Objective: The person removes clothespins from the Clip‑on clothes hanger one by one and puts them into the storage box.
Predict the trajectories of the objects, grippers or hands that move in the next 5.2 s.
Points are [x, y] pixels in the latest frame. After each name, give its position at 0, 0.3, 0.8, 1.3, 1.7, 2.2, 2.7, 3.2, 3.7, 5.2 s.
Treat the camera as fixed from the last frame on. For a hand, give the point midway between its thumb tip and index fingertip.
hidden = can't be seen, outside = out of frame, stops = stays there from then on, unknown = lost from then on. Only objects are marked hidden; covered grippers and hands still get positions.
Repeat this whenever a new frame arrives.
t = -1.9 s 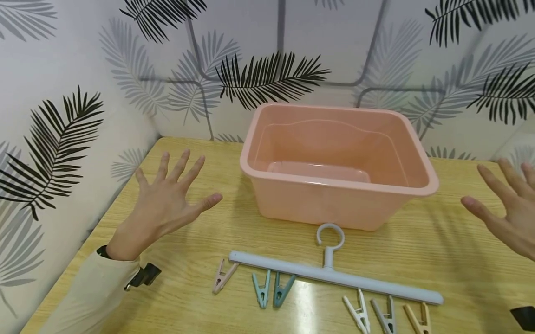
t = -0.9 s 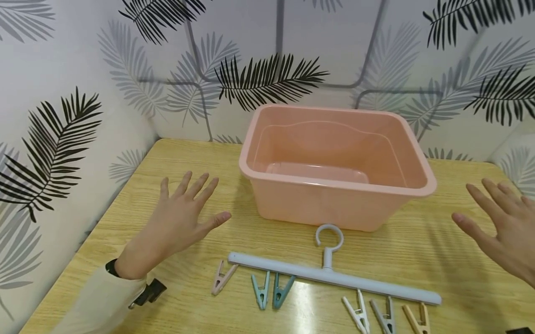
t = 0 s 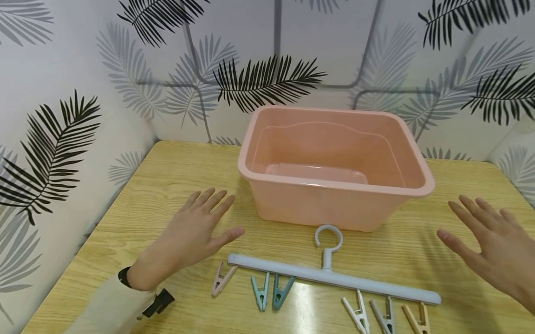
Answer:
light blue clip-on clothes hanger: [327, 276] [327, 276] [327, 276] [327, 276] [327, 276] [327, 276] [327, 276] [327, 276] [328, 272] [333, 207]
gray clothespin: [385, 318] [385, 318] [385, 318] [385, 318] [385, 318] [385, 318] [385, 318] [385, 320] [389, 313] [400, 240]
white clothespin: [358, 315] [358, 315] [358, 315] [358, 315] [358, 315] [358, 315] [358, 315] [358, 315] [357, 307] [369, 245]
left hand: [242, 209] [246, 214] [249, 216] [244, 211] [248, 215] [266, 238] [274, 260] [263, 261] [262, 260] [281, 201]
right hand: [434, 212] [427, 218] [416, 222] [401, 230] [386, 239] [365, 256] [358, 274] [360, 278] [365, 273] [390, 207]

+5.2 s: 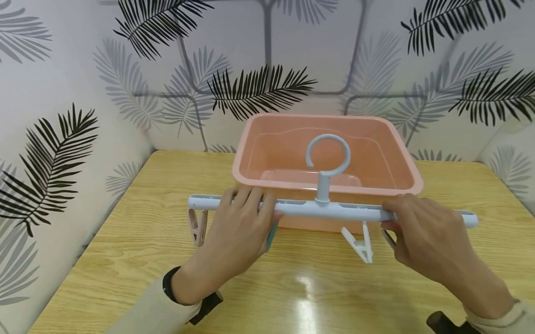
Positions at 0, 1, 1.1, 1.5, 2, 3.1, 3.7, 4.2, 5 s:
light blue clip-on clothes hanger: [323, 209] [319, 175] [316, 172] [316, 165] [316, 166] [317, 172] [316, 173] stops
beige clothespin: hidden hidden hidden [432, 196] [430, 192] [460, 196] [473, 195] [488, 194] [449, 158]
gray clothespin: [390, 239] [386, 205] [390, 203] [392, 197] [394, 198] [394, 210] [391, 212] stops
white clothespin: [360, 245] [351, 203] [352, 202] [353, 197] [355, 199] [355, 208] [352, 209] [351, 211] [352, 214]
left hand: [274, 205] [273, 180] [271, 177] [268, 171] [270, 175] [268, 175] [266, 175] [267, 176] [269, 178]
right hand: [378, 208] [375, 178] [390, 171] [444, 165] [412, 199] [441, 195] [457, 193] [473, 190] [442, 163]

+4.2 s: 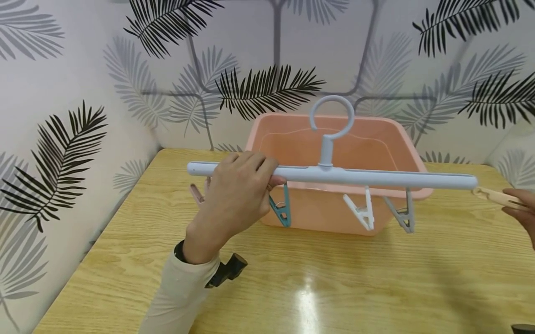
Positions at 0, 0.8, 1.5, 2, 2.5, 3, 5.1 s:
light blue clip-on clothes hanger: [326, 174] [327, 177] [325, 178] [324, 178] [323, 178] [321, 179] [319, 183]
beige clothespin: [497, 198] [462, 160] [436, 142] [416, 133] [380, 131] [368, 114] hidden
gray clothespin: [402, 214] [402, 216] [398, 219] [398, 217] [398, 218] [400, 220] [393, 230]
white clothespin: [362, 212] [363, 215] [359, 216] [359, 215] [358, 217] [358, 217] [353, 224]
left hand: [277, 175] [278, 177] [277, 177] [275, 177] [273, 178] [271, 178] [268, 181]
right hand: [484, 193] [453, 165] [429, 150] [409, 143] [380, 142] [371, 126] unknown

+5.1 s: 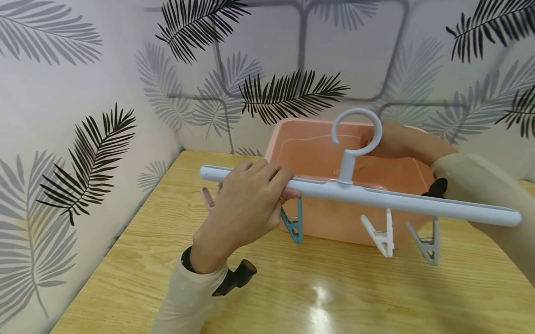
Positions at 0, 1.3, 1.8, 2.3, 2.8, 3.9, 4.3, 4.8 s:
light blue clip-on clothes hanger: [344, 191] [349, 191] [349, 190] [339, 182] [332, 178] [319, 191] stops
gray clothespin: [427, 245] [434, 244] [435, 245] [426, 231] [424, 221] [402, 234] [434, 230] [434, 226]
white clothespin: [381, 236] [387, 236] [387, 235] [377, 225] [374, 216] [350, 232] [352, 234] [356, 232]
left hand: [291, 187] [297, 186] [296, 185] [290, 175] [294, 181] [303, 192] stops

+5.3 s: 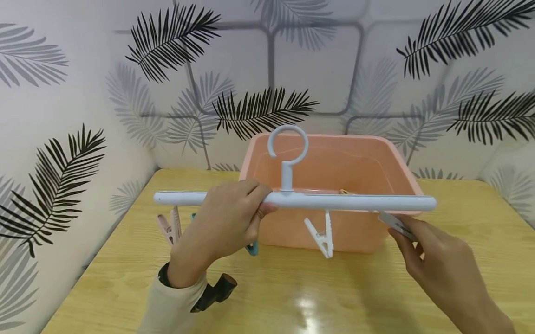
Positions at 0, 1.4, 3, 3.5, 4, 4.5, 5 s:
light blue clip-on clothes hanger: [288, 199] [294, 205] [295, 212] [295, 212] [296, 209] [298, 209] [300, 208]
gray clothespin: [396, 225] [386, 152] hidden [338, 198] stops
white clothespin: [322, 237] [327, 244] [325, 253] [325, 252] [328, 248] [331, 248] [333, 249]
left hand: [273, 201] [279, 207] [276, 213] [275, 213] [277, 211] [280, 212] [283, 211]
right hand: [386, 220] [383, 158] [311, 175] unknown

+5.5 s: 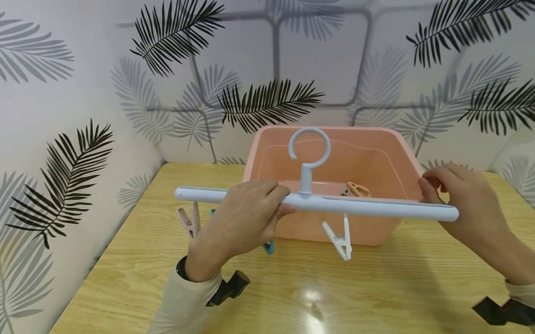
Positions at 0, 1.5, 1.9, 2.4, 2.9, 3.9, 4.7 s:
light blue clip-on clothes hanger: [306, 201] [309, 202] [306, 202] [302, 200] [296, 195] [301, 201] [304, 205]
white clothespin: [340, 240] [343, 240] [348, 236] [378, 225] [383, 226] [418, 148] [364, 118]
right hand: [411, 181] [337, 233] [342, 235] [366, 227] [378, 231] [407, 157] [358, 126]

